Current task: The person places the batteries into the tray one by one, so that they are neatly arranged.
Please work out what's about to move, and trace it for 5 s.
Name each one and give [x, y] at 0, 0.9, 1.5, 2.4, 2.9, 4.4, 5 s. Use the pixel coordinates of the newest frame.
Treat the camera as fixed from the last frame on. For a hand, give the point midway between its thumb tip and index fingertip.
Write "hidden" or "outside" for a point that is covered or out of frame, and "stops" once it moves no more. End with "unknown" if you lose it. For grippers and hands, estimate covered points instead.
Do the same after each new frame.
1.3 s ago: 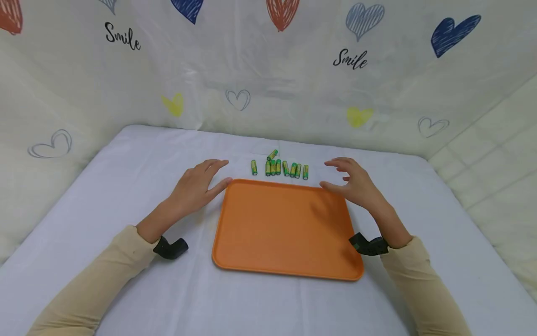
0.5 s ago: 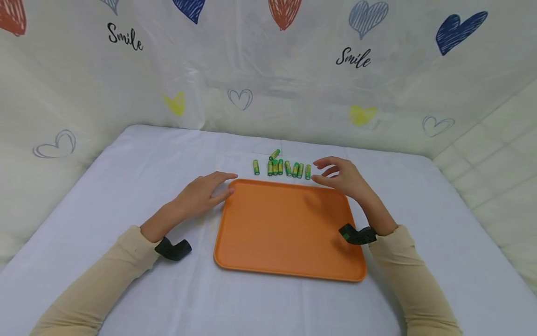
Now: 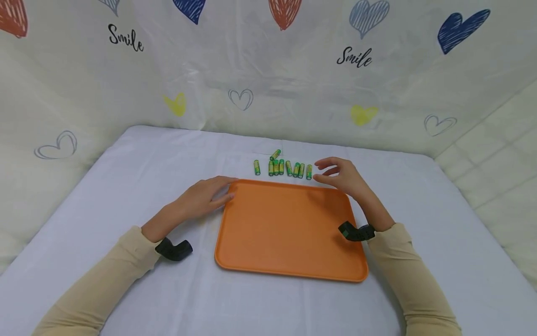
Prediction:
green and yellow battery: [309, 172] [309, 172] [309, 171] [309, 172] [307, 172] [280, 182] [266, 188]
right hand: [323, 171] [319, 171] [316, 172] [315, 173] [313, 172] [286, 184] [273, 189]

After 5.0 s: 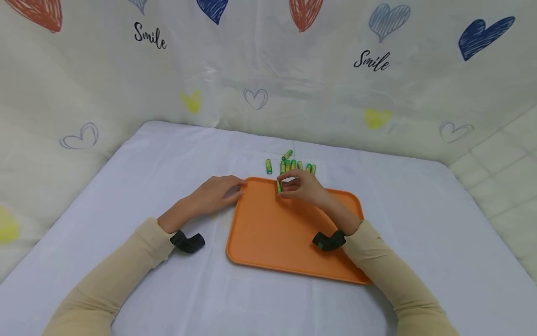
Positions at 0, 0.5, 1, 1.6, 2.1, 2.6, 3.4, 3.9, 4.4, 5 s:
green and yellow battery: [279, 187] [268, 190] [256, 195] [248, 194] stops
right hand: [286, 188] [273, 193] [261, 196] [253, 195] [250, 197] [253, 195] [265, 189] [280, 181] [294, 175] [312, 168]

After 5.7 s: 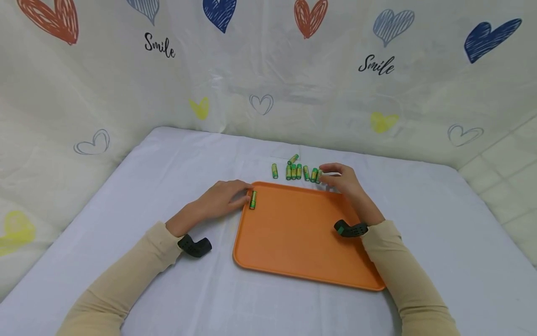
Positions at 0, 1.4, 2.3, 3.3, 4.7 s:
green and yellow battery: [319, 176] [318, 176] [319, 177] [311, 177] [287, 187]
right hand: [327, 172] [327, 176] [327, 176] [319, 176] [294, 188]

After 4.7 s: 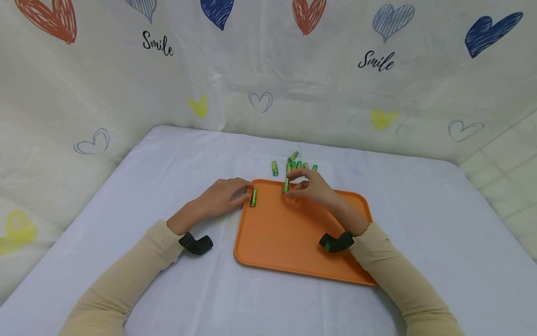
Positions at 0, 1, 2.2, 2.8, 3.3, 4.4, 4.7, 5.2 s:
green and yellow battery: [286, 185] [264, 197] [256, 197] stops
right hand: [293, 186] [270, 198] [263, 198] [265, 197] [271, 194] [297, 180] [303, 176] [313, 172]

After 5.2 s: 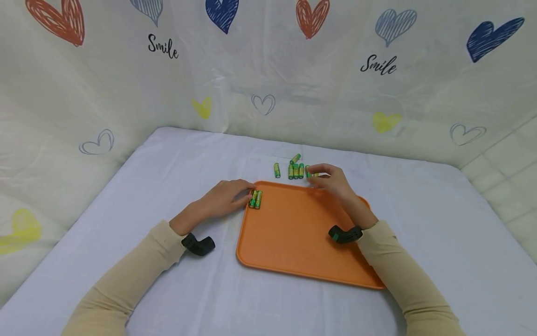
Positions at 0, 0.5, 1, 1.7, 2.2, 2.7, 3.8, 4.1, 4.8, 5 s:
green and yellow battery: [316, 173] [316, 173] [316, 173] [315, 173] [317, 174] [317, 175] [314, 175] [309, 175] [298, 178] [295, 180]
right hand: [316, 174] [323, 172] [325, 171] [321, 173] [322, 174] [323, 174] [320, 174] [316, 175] [304, 177] [302, 179]

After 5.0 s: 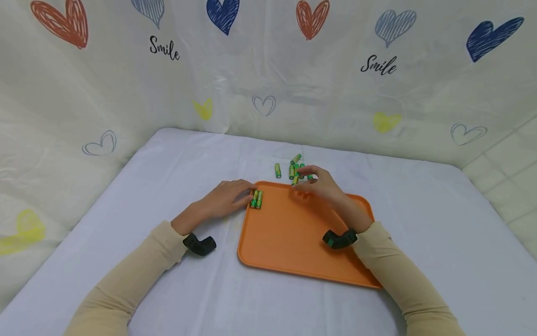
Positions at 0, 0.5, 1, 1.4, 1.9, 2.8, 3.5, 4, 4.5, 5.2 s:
green and yellow battery: [295, 180] [286, 186] [273, 195] [267, 198] stops
right hand: [302, 179] [293, 186] [279, 195] [272, 200] [271, 200] [277, 193] [294, 183] [303, 177] [313, 174] [317, 172]

